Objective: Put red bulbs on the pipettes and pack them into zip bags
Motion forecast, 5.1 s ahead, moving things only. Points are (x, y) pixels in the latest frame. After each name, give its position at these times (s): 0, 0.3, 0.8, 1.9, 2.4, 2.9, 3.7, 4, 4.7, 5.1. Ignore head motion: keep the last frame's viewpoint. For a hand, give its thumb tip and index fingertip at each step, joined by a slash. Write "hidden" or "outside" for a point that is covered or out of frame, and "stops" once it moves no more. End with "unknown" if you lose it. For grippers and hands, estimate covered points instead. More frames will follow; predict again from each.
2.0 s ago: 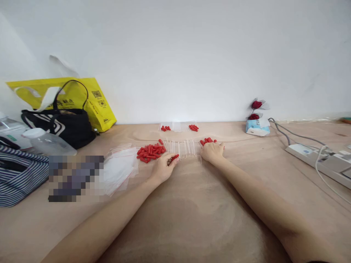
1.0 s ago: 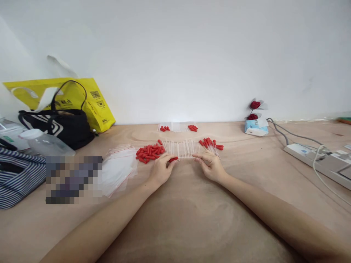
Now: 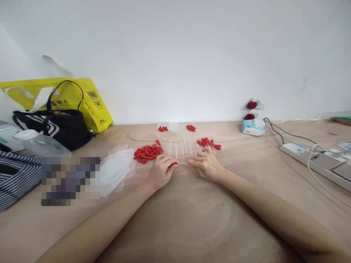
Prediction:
red rubber bulb: (175, 165) (176, 168) (176, 170) (203, 141) (204, 142) (204, 142) hidden hidden hidden hidden
clear glass pipette: (185, 164) (185, 168) (184, 169) hidden (208, 152) (208, 152) hidden hidden hidden hidden
red rubber bulb: (218, 148) (218, 148) (218, 148) hidden hidden (217, 147) (199, 148) (198, 153) (191, 158) (195, 154)
clear glass pipette: hidden hidden hidden (196, 153) (196, 153) (196, 153) (197, 156) (199, 166) (180, 163) (179, 165)
left hand: (177, 164)/(178, 166) (177, 169)/(179, 170) (178, 170)/(179, 171) (175, 164)/(176, 154) (175, 165)/(176, 159) (175, 165)/(177, 162) (175, 166)/(176, 163) (178, 166)/(178, 164) (183, 171)/(180, 165) (172, 167)/(173, 167)
right hand: (193, 163)/(189, 166) (191, 168)/(190, 170) (188, 169)/(190, 174) (204, 146)/(204, 145) (212, 142)/(211, 142) (218, 146)/(220, 147) (199, 149)/(197, 148) (200, 151)/(201, 156) (190, 160)/(189, 164) (195, 155)/(191, 153)

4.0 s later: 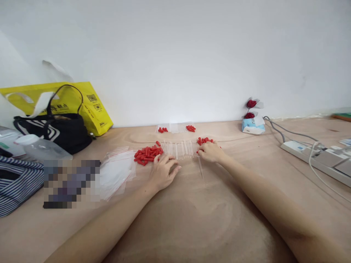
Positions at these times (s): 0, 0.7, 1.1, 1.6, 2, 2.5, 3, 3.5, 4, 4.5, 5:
red rubber bulb: (198, 153) (191, 159) (196, 154) (192, 160) (190, 161) (189, 166) (187, 166) (190, 165) (189, 166) (189, 166) (201, 138)
clear glass pipette: (200, 167) (180, 164) (180, 166) (180, 165) (179, 162) (179, 167) (179, 167) (180, 165) (180, 165) (179, 166) (187, 149)
left hand: (178, 167)/(178, 166) (183, 172)/(181, 166) (173, 168)/(173, 168) (177, 165)/(176, 167) (176, 163)/(179, 163) (177, 167)/(179, 168) (178, 166)/(179, 169) (180, 166)/(181, 166) (177, 165)/(182, 166) (177, 165)/(180, 167) (176, 163)/(179, 158)
right hand: (200, 151)/(201, 157) (190, 161)/(190, 165) (195, 156)/(191, 153) (191, 161)/(188, 159) (189, 164)/(187, 162) (187, 167)/(186, 168) (184, 168)/(184, 168) (185, 168)/(185, 165) (187, 167)/(186, 166) (186, 169)/(188, 167) (198, 141)/(197, 137)

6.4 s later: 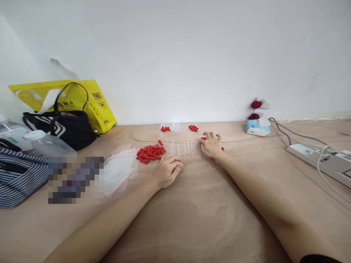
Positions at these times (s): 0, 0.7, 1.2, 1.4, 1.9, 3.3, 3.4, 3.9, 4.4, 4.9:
red rubber bulb: (223, 149) (220, 148) (219, 147) (219, 147) (223, 143) (191, 161) (191, 161) (192, 164) (191, 167) (191, 167)
clear glass pipette: hidden (195, 170) (191, 173) (191, 168) (188, 169) (180, 161) (180, 162) (182, 164) (183, 168) (184, 167)
left hand: (181, 165)/(183, 169) (184, 169)/(184, 168) (184, 170)/(184, 171) (184, 171)/(185, 170) (186, 173)/(188, 170) (175, 163)/(180, 162) (175, 163)/(180, 162) (180, 165)/(183, 165) (179, 167)/(181, 168) (181, 167)/(182, 168)
right hand: (202, 144)/(199, 143) (201, 167)/(199, 159) (211, 140)/(212, 144) (219, 147)/(221, 147) (221, 146)/(222, 147) (191, 164)/(187, 162) (190, 164)/(187, 163) (189, 166)/(188, 166) (189, 169)/(187, 169) (188, 169)/(185, 167)

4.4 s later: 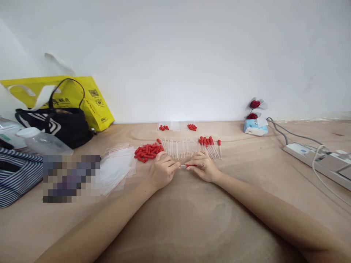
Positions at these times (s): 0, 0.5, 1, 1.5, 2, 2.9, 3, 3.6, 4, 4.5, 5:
red rubber bulb: (189, 166) (190, 166) (191, 166) (190, 167) (190, 160) (207, 130) (209, 134) hidden hidden hidden hidden
clear glass pipette: (181, 167) (182, 166) (181, 166) (181, 167) (181, 162) (210, 144) (212, 148) hidden hidden hidden hidden
clear glass pipette: hidden hidden hidden hidden hidden hidden hidden hidden hidden (195, 151) (190, 161)
left hand: (177, 166)/(180, 167) (179, 166)/(181, 167) (180, 165)/(181, 168) (180, 167)/(181, 170) (179, 163)/(179, 164) (181, 164)/(182, 161) (180, 164)/(181, 162) (180, 165)/(181, 165) (177, 161)/(177, 159) (162, 148)/(157, 147) (166, 148)/(166, 147)
right hand: (187, 168)/(185, 168) (186, 168)/(184, 166) (187, 168)/(186, 169) (185, 169)/(185, 169) (186, 166)/(186, 159) (205, 136)/(205, 136) (209, 139)/(212, 135) (198, 145)/(201, 149) (200, 146)/(200, 146) (198, 144)/(200, 145) (195, 165)/(194, 165)

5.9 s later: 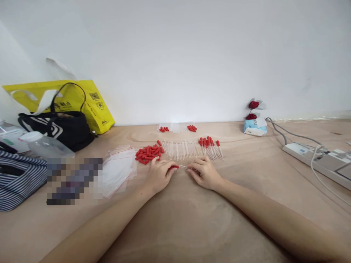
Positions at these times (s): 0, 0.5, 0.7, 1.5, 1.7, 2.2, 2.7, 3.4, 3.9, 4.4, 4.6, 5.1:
red rubber bulb: (174, 167) (174, 167) (175, 170) (177, 174) (177, 173) (177, 171) (177, 171) (220, 143) (218, 144) hidden hidden hidden
clear glass pipette: (185, 167) (184, 168) (185, 170) (186, 173) (186, 171) (185, 171) (185, 170) (217, 151) hidden hidden hidden hidden
red rubber bulb: hidden hidden hidden hidden hidden hidden hidden hidden hidden (153, 152) (154, 150) (175, 172)
clear glass pipette: hidden hidden hidden hidden hidden hidden hidden hidden hidden (194, 149) (194, 150) (187, 171)
left hand: (176, 168)/(177, 169) (177, 167)/(178, 168) (178, 170)/(179, 171) (181, 174)/(181, 175) (182, 175)/(181, 174) (182, 173)/(182, 174) (181, 172)/(182, 172) (174, 166)/(173, 155) (172, 165)/(172, 162) (158, 151)/(156, 152) (157, 148)/(156, 151) (179, 174)/(179, 172)
right hand: (190, 171)/(188, 171) (188, 172)/(184, 173) (190, 173)/(186, 173) (188, 173)/(186, 175) (189, 172)/(187, 175) (186, 171)/(184, 174) (186, 173)/(184, 172) (219, 146)/(218, 147) (201, 147)/(200, 148) (197, 149)/(198, 147) (196, 145)/(198, 145) (193, 172)/(194, 173)

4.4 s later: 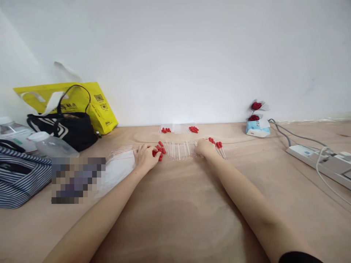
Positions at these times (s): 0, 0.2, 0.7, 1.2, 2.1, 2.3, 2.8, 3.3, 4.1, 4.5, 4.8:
red rubber bulb: (155, 152) (156, 150) (177, 173) (177, 170) (180, 175) (180, 175) (179, 173) (181, 174) (212, 145) (207, 145) (206, 145)
clear glass pipette: (196, 150) (196, 151) (189, 172) (187, 170) (188, 174) (188, 175) (188, 174) (187, 174) hidden hidden hidden
left hand: (160, 152)/(158, 152) (159, 149)/(158, 151) (180, 175)/(180, 172) (180, 171)/(181, 171) (182, 175)/(183, 178) (183, 176)/(183, 177) (181, 174)/(182, 175) (181, 173)/(181, 176) (177, 170)/(178, 162) (177, 170)/(178, 162) (177, 170)/(177, 158)
right hand: (199, 150)/(199, 148) (198, 146)/(200, 146) (194, 173)/(196, 174) (192, 174)/(187, 172) (192, 175)/(187, 175) (191, 176)/(187, 176) (190, 175)/(186, 173) (190, 176)/(187, 175) (212, 148)/(211, 145) (210, 148)/(209, 145) (207, 148)/(207, 147)

